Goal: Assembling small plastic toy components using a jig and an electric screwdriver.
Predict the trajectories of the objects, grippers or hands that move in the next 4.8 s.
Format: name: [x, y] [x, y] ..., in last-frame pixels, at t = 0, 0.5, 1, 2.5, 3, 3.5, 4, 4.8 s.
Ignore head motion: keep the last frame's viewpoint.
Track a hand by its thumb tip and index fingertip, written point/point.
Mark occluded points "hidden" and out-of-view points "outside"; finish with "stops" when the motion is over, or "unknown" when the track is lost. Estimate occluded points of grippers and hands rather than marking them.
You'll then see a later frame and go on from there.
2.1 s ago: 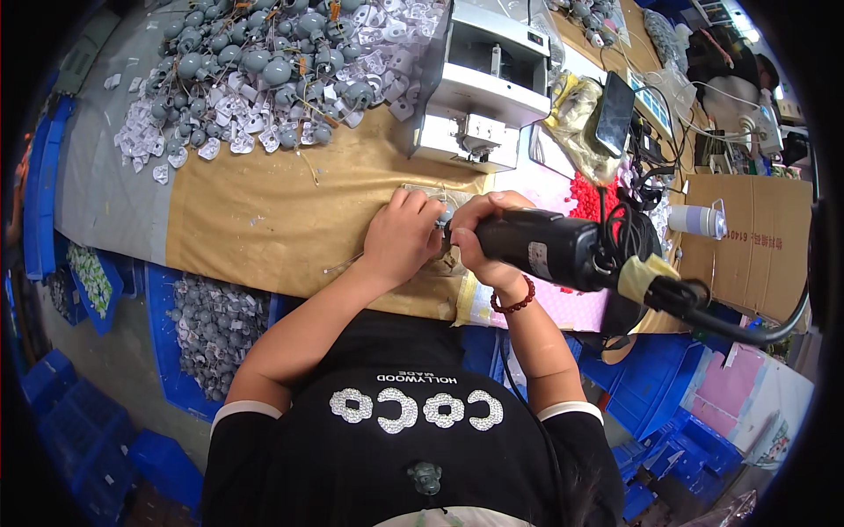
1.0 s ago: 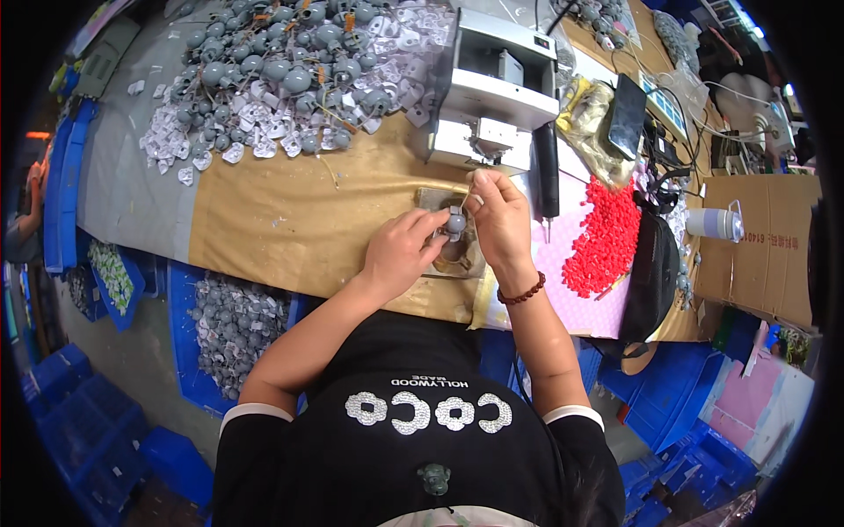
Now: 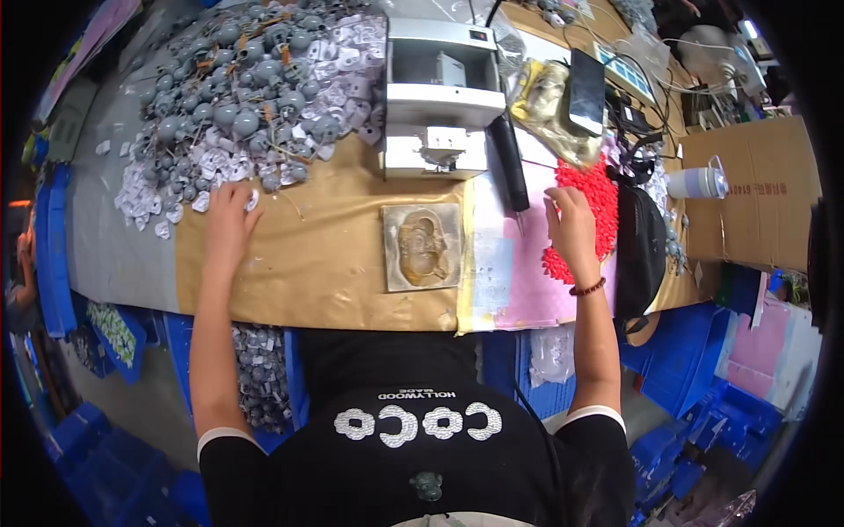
white plastic plate: [251, 200] [354, 250] [420, 237] [408, 244] [408, 244] [408, 244] [408, 244] [420, 239]
small red plastic piece: hidden [544, 190] hidden hidden hidden [406, 247] [406, 247] hidden
gray toy body with strings: hidden hidden hidden [333, 256] [308, 267] [293, 231] [296, 233] [406, 288]
gray toy body with strings: hidden hidden hidden [328, 194] [344, 197] [351, 213] [374, 189] [352, 212]
left hand: [254, 210]/[249, 194] [347, 264]/[347, 245] [413, 249]/[408, 220] [327, 245]/[345, 222] [308, 229]/[296, 187] [307, 205]/[301, 174] [308, 220]/[312, 200] [409, 295]/[408, 278]
right hand: [546, 205]/[545, 197] [543, 197]/[540, 190] [430, 254]/[428, 246] [401, 228]/[388, 202] [326, 241]/[308, 219] [320, 183]/[313, 173] [365, 175]/[351, 164] [438, 264]/[421, 242]

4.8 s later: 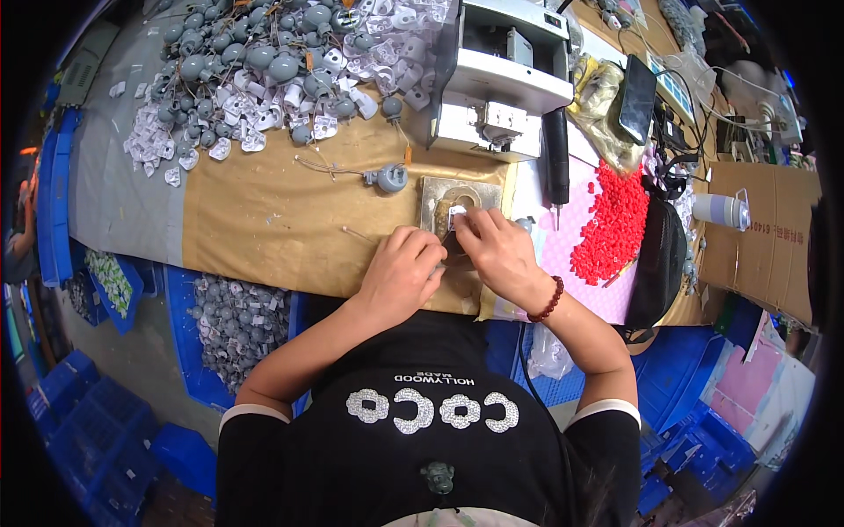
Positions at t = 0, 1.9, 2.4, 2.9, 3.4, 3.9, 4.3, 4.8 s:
black electric screwdriver: [557, 155] [557, 155] [557, 155] [621, 135] [593, 63] [574, 183] [567, 243] [570, 227]
gray toy body with strings: [437, 266] [452, 215] [464, 218] [466, 216] [465, 213] stops
left hand: [438, 274]/[441, 256] [441, 246]/[454, 228] [454, 227]/[462, 206] stops
right hand: [473, 246]/[459, 220] [459, 221]/[482, 206] [519, 172]/[538, 146] [585, 144]/[629, 129] [518, 67]/[551, 27] [493, 190]/[535, 121] [483, 226]/[519, 193] [480, 218]/[507, 189]

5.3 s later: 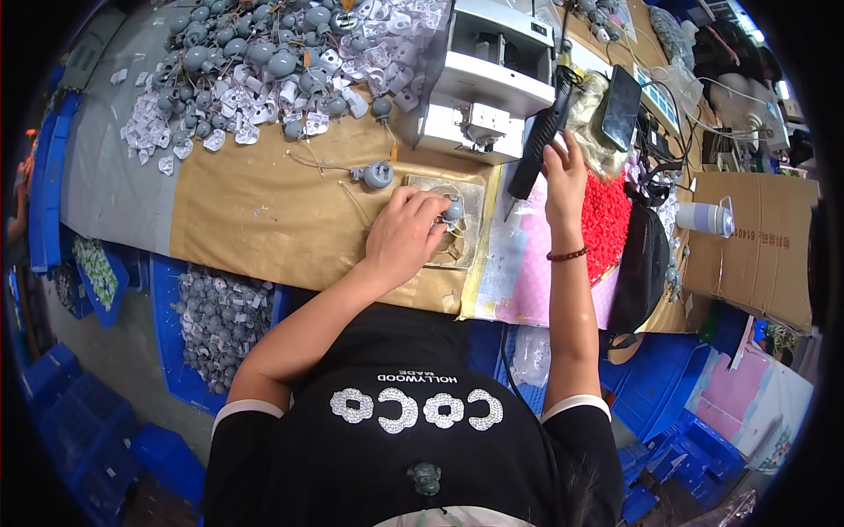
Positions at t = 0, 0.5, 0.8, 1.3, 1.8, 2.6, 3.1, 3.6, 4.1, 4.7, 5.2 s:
gray toy body with strings: [450, 211] [448, 216] [416, 252] hidden hidden hidden hidden hidden hidden hidden hidden
gray toy body with strings: [377, 174] [377, 174] [377, 174] [377, 174] [377, 174] [377, 174] [378, 175] [380, 243] [412, 250] [418, 235] [424, 220]
white plastic plate: hidden hidden hidden hidden [319, 142] [435, 234] [438, 216] stops
small red plastic piece: hidden hidden hidden hidden hidden [520, 207] [483, 211] [441, 216] [441, 216] hidden hidden
left hand: [441, 227]/[444, 205] [439, 230]/[443, 212] [399, 254]/[406, 239] [272, 223]/[276, 209] [309, 158]/[317, 141] [429, 245]/[434, 224] [402, 204]/[405, 182] [408, 251]/[410, 240] [421, 266]/[414, 232] [426, 250]/[422, 219] [415, 242]/[439, 219]
right hand: [544, 149]/[556, 131] [465, 188]/[462, 183] [470, 179]/[457, 178] [463, 207]/[455, 204] [564, 210]/[566, 202] [519, 209]/[525, 204] [444, 231]/[443, 221] [442, 241]/[443, 200] [452, 244]/[447, 234] [456, 244]/[438, 219] [479, 238]/[466, 216]

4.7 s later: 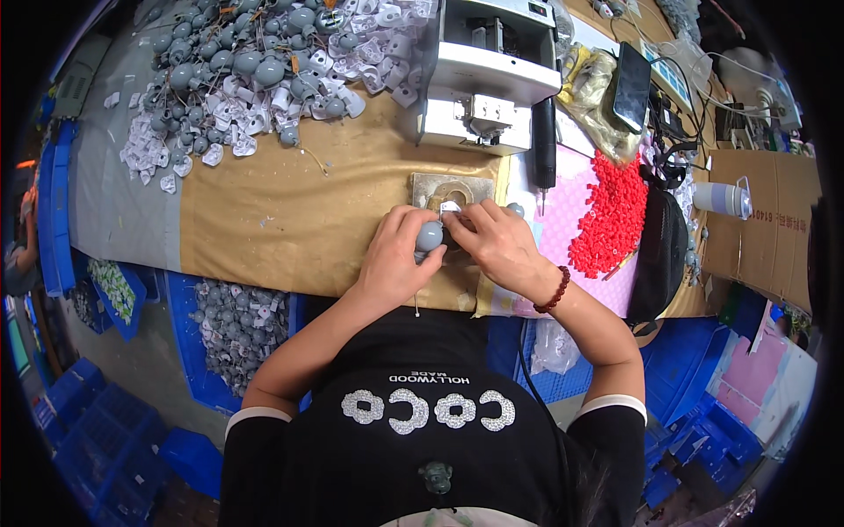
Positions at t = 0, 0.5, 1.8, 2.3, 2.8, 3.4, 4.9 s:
black electric screwdriver: [545, 141] [545, 141] [545, 141] [545, 141] [545, 141] [650, 151] [563, 242]
gray toy body with strings: [429, 236] [434, 220] [436, 219] [442, 216] [455, 214] stops
left hand: [438, 251]/[432, 218] [427, 242]/[450, 217] [427, 245]/[450, 218] [430, 246]/[446, 228] [448, 226]/[454, 201] stops
right hand: [469, 242]/[448, 218] [493, 235]/[478, 213] [510, 199]/[503, 178] [457, 217]/[467, 198] [502, 170]/[511, 150] [583, 128]/[639, 106] [470, 226]/[504, 193]

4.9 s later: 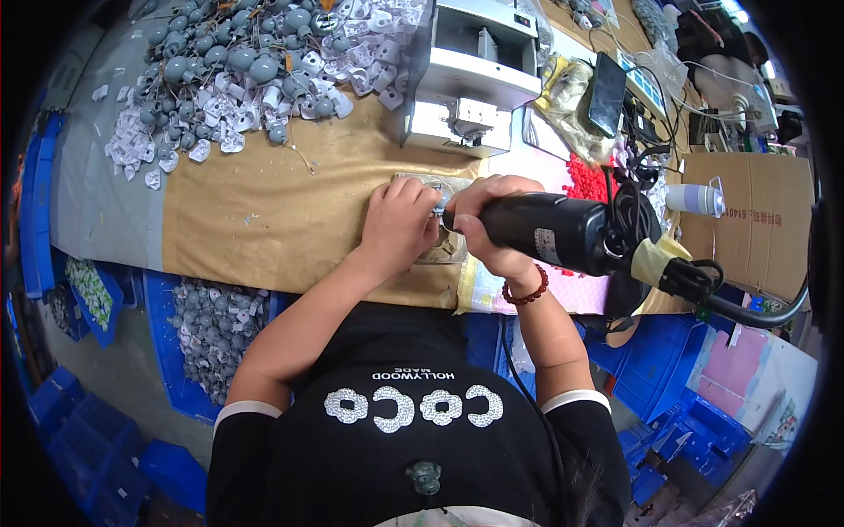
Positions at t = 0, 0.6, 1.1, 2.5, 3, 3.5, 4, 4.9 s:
black electric screwdriver: [543, 231] [563, 167] [527, 143] stops
small red plastic piece: hidden hidden hidden hidden hidden [504, 198] [532, 202] [548, 196]
left hand: [428, 221]/[437, 201] [430, 220]/[434, 197] [430, 225]/[432, 202] [259, 300]/[259, 280] [342, 136]/[344, 118] [354, 171]/[355, 159] [374, 107]/[380, 83] [337, 207]/[334, 197]
right hand: [454, 220]/[488, 187] [488, 173]/[508, 147] [493, 171]/[497, 155] [566, 204]/[568, 200] [559, 201]/[560, 200] [508, 211]/[503, 204] [538, 197]/[530, 205] [550, 205]/[545, 196]

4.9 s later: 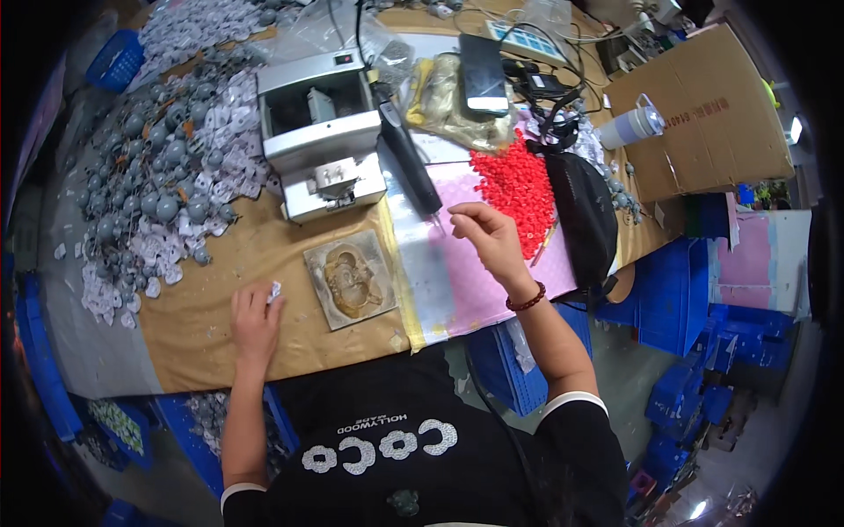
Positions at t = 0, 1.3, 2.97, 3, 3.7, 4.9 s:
white plastic plate: [274, 291] [357, 269] [327, 282] [327, 282] [327, 282] [332, 275]
small red plastic piece: [450, 212] hidden [325, 283] [325, 283] [325, 283] hidden
gray toy body with strings: hidden [213, 260] [306, 319] [310, 320] [332, 321] hidden
left hand: [275, 296]/[269, 288] [223, 263]/[212, 250] [341, 318]/[299, 290] [340, 320]/[304, 293] [346, 317]/[344, 314] [338, 308]/[335, 304]
right hand: [458, 219]/[452, 211] [364, 283]/[356, 277] [360, 334]/[335, 303] [364, 332]/[341, 307] [369, 323]/[355, 316] [375, 289]/[350, 274]

